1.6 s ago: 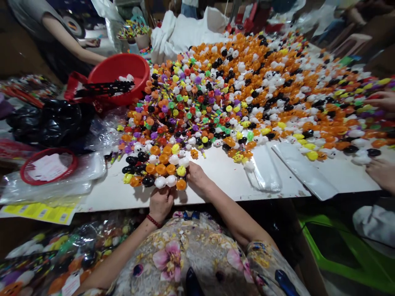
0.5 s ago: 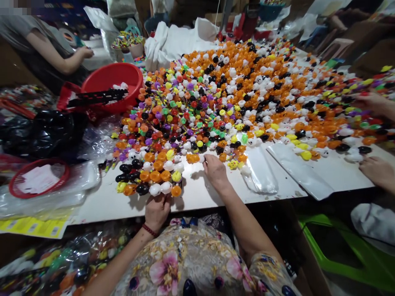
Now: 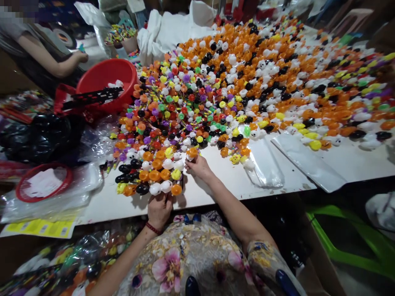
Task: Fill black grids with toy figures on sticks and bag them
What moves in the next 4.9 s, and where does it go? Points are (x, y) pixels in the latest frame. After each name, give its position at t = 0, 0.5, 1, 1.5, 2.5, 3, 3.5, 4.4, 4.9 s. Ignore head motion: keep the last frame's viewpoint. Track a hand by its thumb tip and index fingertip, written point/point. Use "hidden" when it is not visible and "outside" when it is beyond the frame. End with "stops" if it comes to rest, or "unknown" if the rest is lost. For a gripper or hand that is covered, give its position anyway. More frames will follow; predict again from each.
black grid filled with toy figures: (151, 175) (151, 175) (152, 176) (154, 178) (146, 184) (144, 185) (147, 181) (146, 181) (145, 184)
white toy figure on a stick: (179, 165) (179, 166) (179, 166) (180, 168) (163, 190) (160, 193) (161, 194) (158, 196) (158, 197)
orange pumpkin toy on a stick: (193, 153) (181, 155) (180, 152) (181, 156) (168, 179) (166, 183) (170, 184) (167, 186) (167, 188)
left hand: (169, 195)/(170, 190) (169, 195)/(170, 192) (167, 196)/(170, 190) (169, 196)/(169, 194) (113, 199)/(110, 189) (105, 169)/(120, 159) (108, 158)/(126, 152) (124, 138)/(134, 138) (113, 139)/(130, 146)
right hand: (184, 162)/(184, 159) (182, 163)/(178, 159) (181, 162)/(177, 160) (182, 164)/(178, 166) (169, 168)/(167, 159) (159, 172)/(158, 157) (144, 141)/(145, 139) (143, 144)/(146, 142) (178, 149)/(181, 139)

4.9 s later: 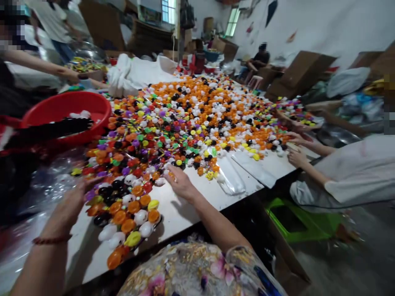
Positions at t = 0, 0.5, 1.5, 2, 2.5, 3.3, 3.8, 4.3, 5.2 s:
clear plastic bag: (229, 176) (229, 176) (227, 175) (230, 172) (232, 170) (234, 174) (234, 172) (239, 158) (226, 211)
left hand: (87, 175)/(104, 181) (153, 254)/(163, 245) (220, 184)/(215, 173) (228, 194)/(221, 183) (232, 195)/(227, 181) (229, 195)/(225, 183) (229, 195)/(225, 183) (229, 187)/(225, 183) (206, 189)/(203, 200)
right hand: (162, 175)/(161, 165) (224, 179)/(231, 173) (237, 170)/(236, 171) (228, 181)/(228, 178) (235, 174)/(231, 176) (229, 168)/(234, 173) (236, 158)/(237, 162) (262, 140)/(259, 147) (234, 216)/(235, 221)

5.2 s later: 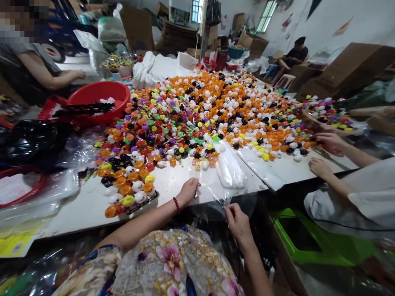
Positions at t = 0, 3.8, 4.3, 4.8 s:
clear plastic bag: (217, 200) (193, 215) (199, 213) (195, 208)
left hand: (201, 175)/(198, 186) (203, 203)/(199, 201) (203, 204)/(202, 200) (199, 191)/(187, 187)

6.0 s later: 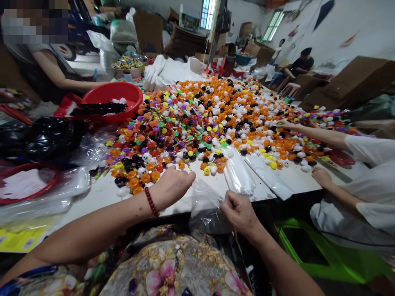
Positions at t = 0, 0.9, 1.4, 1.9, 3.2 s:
clear plastic bag: (209, 206) (205, 201) (213, 201) (214, 199) (154, 122)
left hand: (182, 180)/(186, 184) (180, 168)/(179, 175) (188, 175)/(176, 169) (193, 170)/(188, 176) (129, 108)/(124, 101)
right hand: (221, 200)/(233, 210) (218, 189)/(213, 192) (222, 190)/(240, 197) (229, 191)/(239, 199) (185, 108)/(183, 113)

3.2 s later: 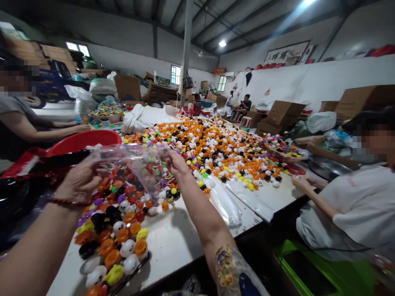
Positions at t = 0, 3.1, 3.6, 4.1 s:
black grid filled with toy figures: (112, 247) (135, 251) (123, 258) (122, 249)
white toy figure on a stick: (131, 264) hidden outside (139, 293)
orange pumpkin toy on a stick: (141, 248) (163, 286) (161, 285) (156, 284)
clear plastic bag: (133, 167) (125, 211) (125, 212) (125, 208)
right hand: (162, 149)/(160, 154) (157, 222)/(159, 220) (164, 233)/(166, 232) (159, 222)/(161, 222)

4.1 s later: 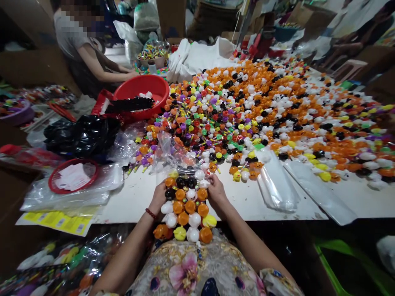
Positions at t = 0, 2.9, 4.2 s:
black grid filled with toy figures: (185, 210) (191, 200) (189, 208)
white toy figure on a stick: (193, 234) (202, 215) (199, 230)
orange pumpkin toy on a stick: (206, 235) hidden (211, 229)
clear plastic bag: (176, 160) (184, 153) (187, 150)
left hand: (173, 188)/(175, 186) (168, 175)/(168, 169) (166, 182)/(166, 181)
right hand: (204, 181)/(205, 181) (208, 174)/(200, 177) (211, 192)/(208, 193)

